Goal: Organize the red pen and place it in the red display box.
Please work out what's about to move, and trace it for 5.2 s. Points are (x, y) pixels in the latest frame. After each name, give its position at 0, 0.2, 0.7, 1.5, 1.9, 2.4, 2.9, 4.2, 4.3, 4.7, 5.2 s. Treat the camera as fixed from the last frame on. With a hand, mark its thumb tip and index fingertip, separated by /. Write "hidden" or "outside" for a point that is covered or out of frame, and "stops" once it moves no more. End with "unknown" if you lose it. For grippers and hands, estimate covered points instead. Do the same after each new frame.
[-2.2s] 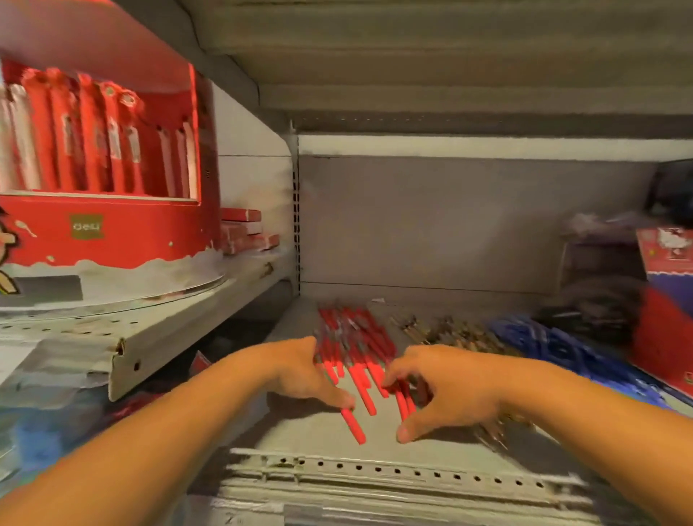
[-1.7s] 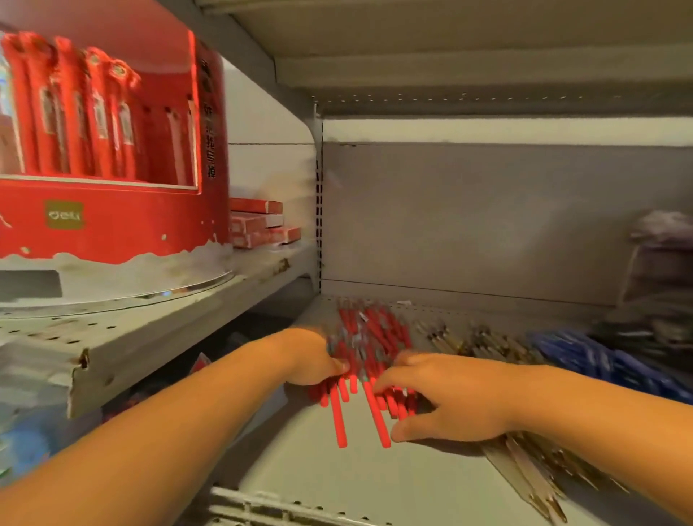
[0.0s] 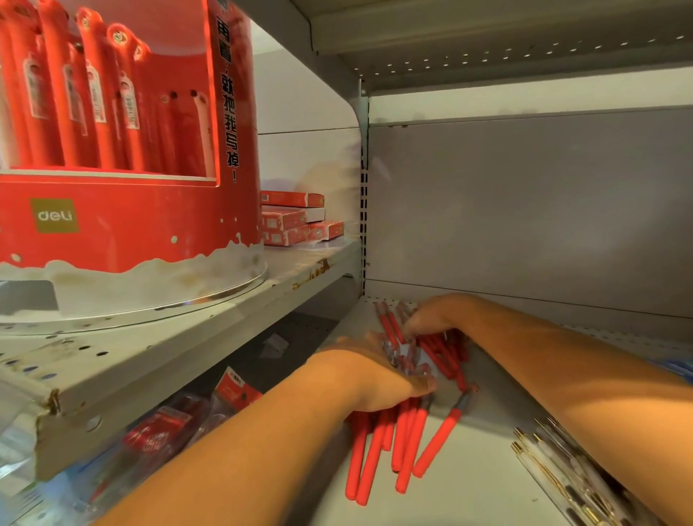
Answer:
bunch of red pens: (395, 412) (394, 414) (392, 418) (403, 433) (402, 424) (407, 431) (408, 436) (404, 434) (403, 434) (408, 441) (415, 442)
left hand: (431, 383)/(372, 348) (445, 376)/(396, 353) (430, 378)/(392, 372) (414, 366)/(405, 366) (421, 336)/(389, 354) (438, 379)/(415, 358) (449, 405)/(418, 342) (460, 401)/(434, 349) (458, 405)/(442, 347) (465, 411)/(436, 347) (467, 414)/(435, 343)
right hand: (403, 339)/(422, 347) (416, 342)/(429, 348) (435, 324)/(445, 331) (401, 400)/(415, 424) (446, 406)/(438, 417) (468, 372)/(457, 391) (477, 374)/(474, 386) (483, 362)/(454, 348) (472, 345)/(450, 339) (444, 327)/(445, 332) (392, 332)/(400, 330)

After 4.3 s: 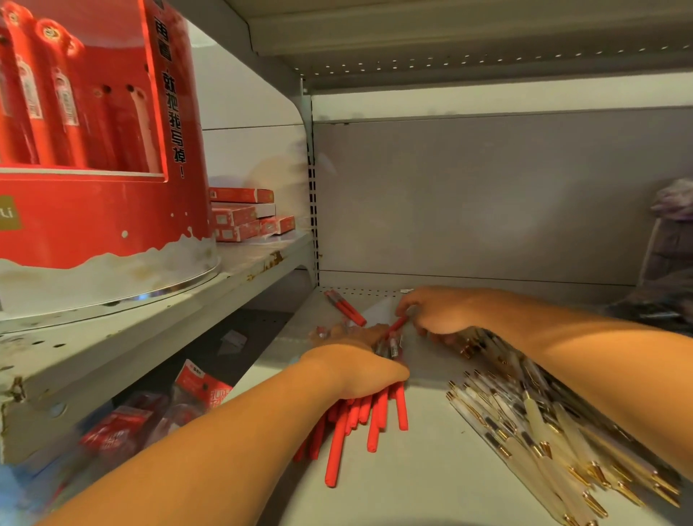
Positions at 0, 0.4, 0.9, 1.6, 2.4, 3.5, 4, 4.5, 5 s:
bunch of red pens: (360, 403) (364, 410) (370, 410) (354, 387) (357, 391) (360, 381) (370, 377) stops
left hand: (404, 369)/(389, 323) (409, 373)/(384, 324) (411, 376)/(383, 321) (372, 296)/(371, 314) (370, 337)/(358, 320) (408, 461)/(399, 365) (412, 447)/(396, 369) (418, 443)/(398, 364) (417, 434)/(396, 367)
right hand: (415, 319)/(397, 316) (392, 307)/(393, 311) (346, 316)/(353, 314) (374, 330)/(389, 370) (397, 354)/(394, 329) (385, 381)/(387, 361) (421, 373)/(409, 362) (415, 346)/(393, 323) (354, 306)/(357, 321)

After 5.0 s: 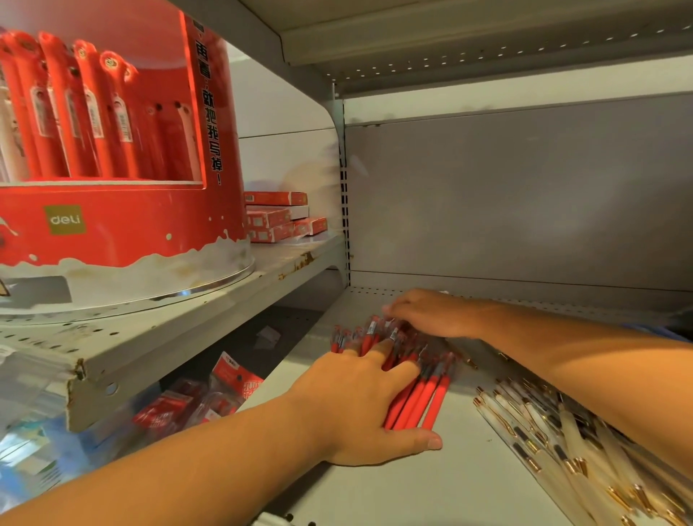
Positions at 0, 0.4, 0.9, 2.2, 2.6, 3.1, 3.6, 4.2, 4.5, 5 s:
bunch of red pens: (401, 380) (399, 383) (395, 385) (390, 378) (384, 378) (382, 380) (390, 381) (384, 375) stops
left hand: (440, 439)/(421, 369) (422, 443)/(420, 350) (408, 428)/(402, 358) (383, 419)/(362, 348) (360, 444)/(363, 353) (341, 412)/(355, 356) (364, 425)/(363, 364) (377, 428)/(368, 352) (390, 424)/(382, 345) (386, 409)/(380, 339)
right hand: (381, 307)/(385, 321) (382, 292)/(379, 303) (354, 295)/(354, 333) (331, 334)/(328, 337) (404, 350)/(392, 324) (419, 443)/(388, 357) (438, 421)/(415, 357) (415, 427)/(397, 365) (400, 434)/(410, 401) (387, 419)/(391, 367)

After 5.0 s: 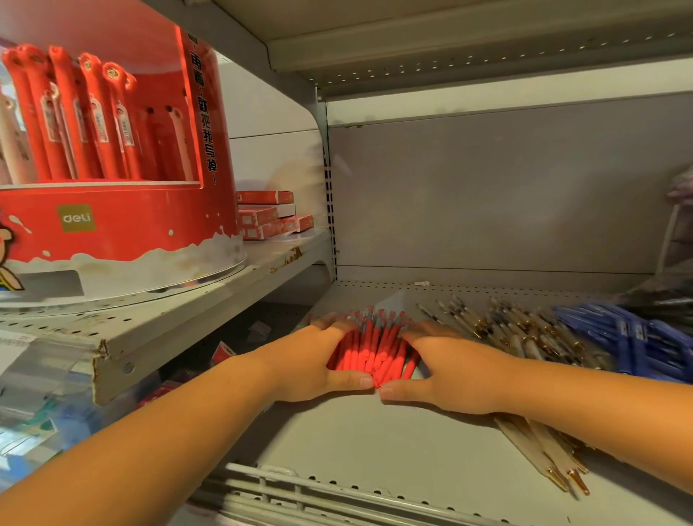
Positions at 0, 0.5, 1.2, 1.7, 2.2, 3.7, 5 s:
bunch of red pens: (374, 349) (385, 351) (364, 340) (354, 341) stops
bunch of cream pens with gold tips: (520, 369) (520, 369) (520, 369) (520, 369) (651, 387) (691, 404) (537, 385)
single cream pen with gold tip: hidden hidden hidden hidden hidden (568, 428) (566, 451)
left hand: (373, 383)/(367, 324) (392, 399)/(389, 328) (424, 403)/(429, 361) (490, 364)/(446, 374) (525, 375)/(510, 371) (490, 360)/(499, 355) (463, 330)/(461, 326)
right hand: (375, 389)/(377, 347) (439, 318)/(421, 315) (423, 333)/(411, 315) (511, 343)/(517, 347) (522, 372)/(509, 354) (560, 374)/(551, 368) (469, 362)/(476, 369)

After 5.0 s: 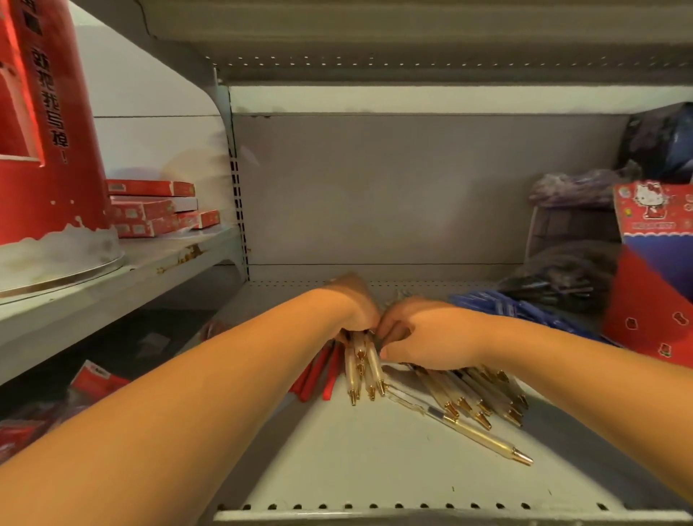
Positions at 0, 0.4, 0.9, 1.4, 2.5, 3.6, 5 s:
bunch of cream pens with gold tips: (417, 369) (397, 349) (423, 368) (419, 370) (413, 358) (391, 353) (382, 360)
left hand: (371, 323)/(369, 319) (347, 316)/(353, 309) (354, 329)/(348, 309) (386, 327)/(367, 313) (394, 344)/(385, 345) (386, 354)/(371, 341) (405, 346)/(357, 298)
right hand: (375, 353)/(382, 359) (417, 402)/(398, 382) (399, 322)/(404, 325) (403, 347)/(404, 355) (409, 391)/(452, 384) (381, 358)/(406, 354) (336, 306)/(351, 311)

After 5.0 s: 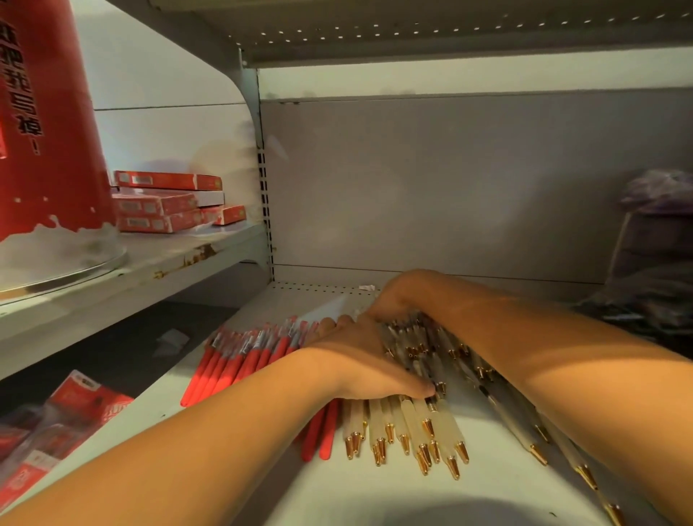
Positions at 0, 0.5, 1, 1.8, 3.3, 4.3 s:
bunch of cream pens with gold tips: (406, 396) (400, 398) (402, 401) (430, 402) (443, 413) (451, 412)
left hand: (434, 391)/(382, 317) (430, 392)/(379, 327) (431, 391)/(381, 321) (430, 387)/(393, 358) (516, 402)/(433, 362) (481, 385)/(447, 369)

